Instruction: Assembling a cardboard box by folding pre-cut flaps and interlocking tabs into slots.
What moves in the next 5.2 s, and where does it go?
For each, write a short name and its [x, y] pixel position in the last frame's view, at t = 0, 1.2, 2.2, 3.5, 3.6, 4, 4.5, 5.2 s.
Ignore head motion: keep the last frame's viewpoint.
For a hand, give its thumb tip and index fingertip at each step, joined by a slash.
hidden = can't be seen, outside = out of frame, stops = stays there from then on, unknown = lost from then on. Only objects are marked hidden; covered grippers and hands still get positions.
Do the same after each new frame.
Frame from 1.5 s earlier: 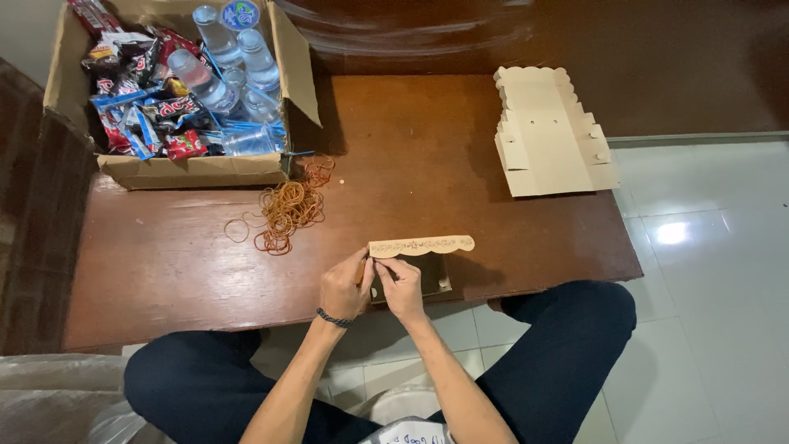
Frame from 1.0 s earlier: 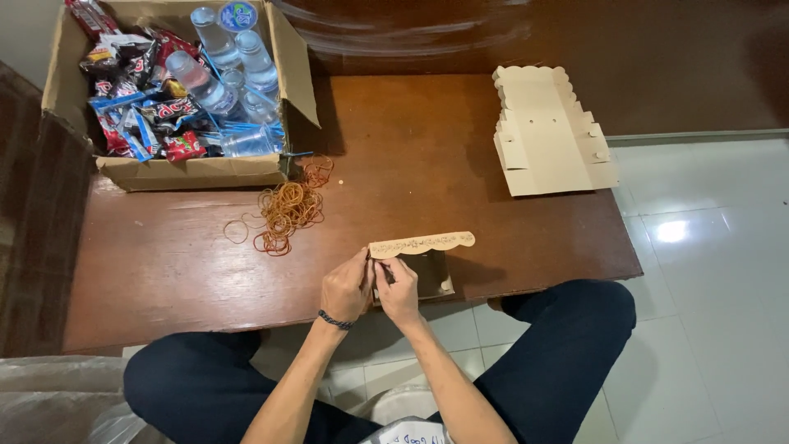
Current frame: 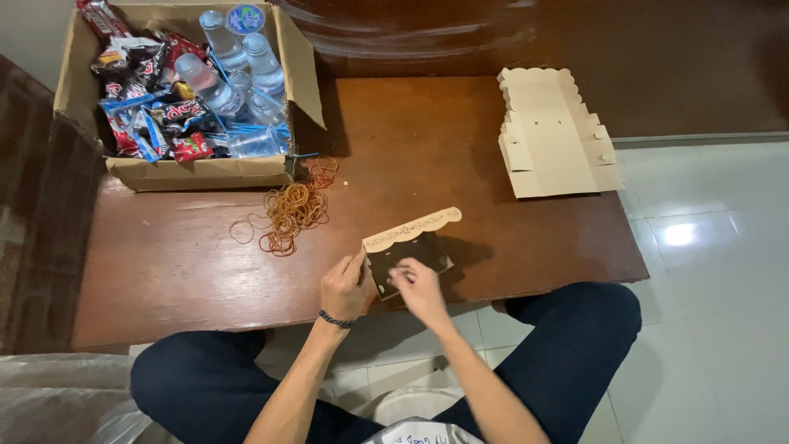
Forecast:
small folded cardboard box with scalloped lid: [409, 253] [407, 256] [405, 254] [386, 231] stops
left hand: [364, 264]/[365, 254] [359, 248]/[360, 239] [454, 247]/[444, 247] [424, 244]/[425, 241] [422, 244]/[424, 241] [423, 247]/[430, 239] stops
right hand: [393, 274]/[392, 268] [449, 236]/[441, 233] [451, 241]/[448, 235] [441, 241]/[435, 238] stops

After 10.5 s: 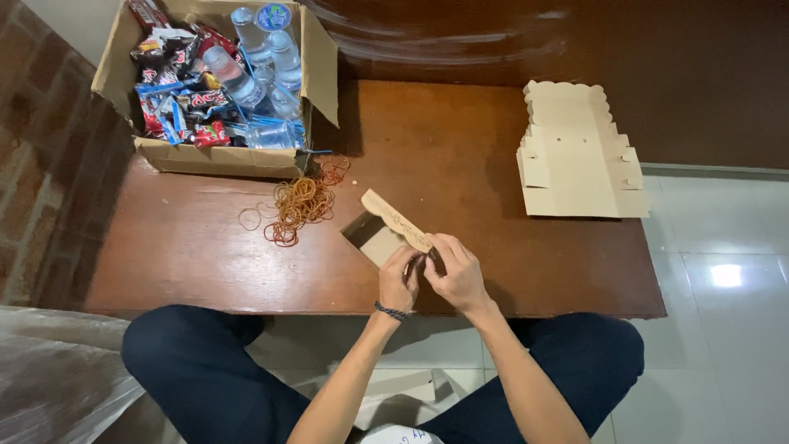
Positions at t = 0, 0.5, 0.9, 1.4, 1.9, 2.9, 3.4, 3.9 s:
small folded cardboard box with scalloped lid: [387, 233] [388, 243] [389, 244] [395, 245] [403, 257] [399, 264] [403, 249] [398, 244]
left hand: [421, 255]/[426, 256] [423, 257]/[429, 257] [428, 254]/[431, 252] [381, 290]/[387, 271] [365, 242]/[369, 214] [366, 243]/[357, 242] [371, 223]/[366, 215] [325, 211]/[308, 200]
right hand: [429, 257]/[425, 240] [429, 264]/[423, 236] [435, 257]/[430, 234] [440, 252]/[433, 232] [456, 246]/[451, 222] [432, 251]/[429, 263] [437, 242]/[437, 255] [469, 258]/[483, 251]

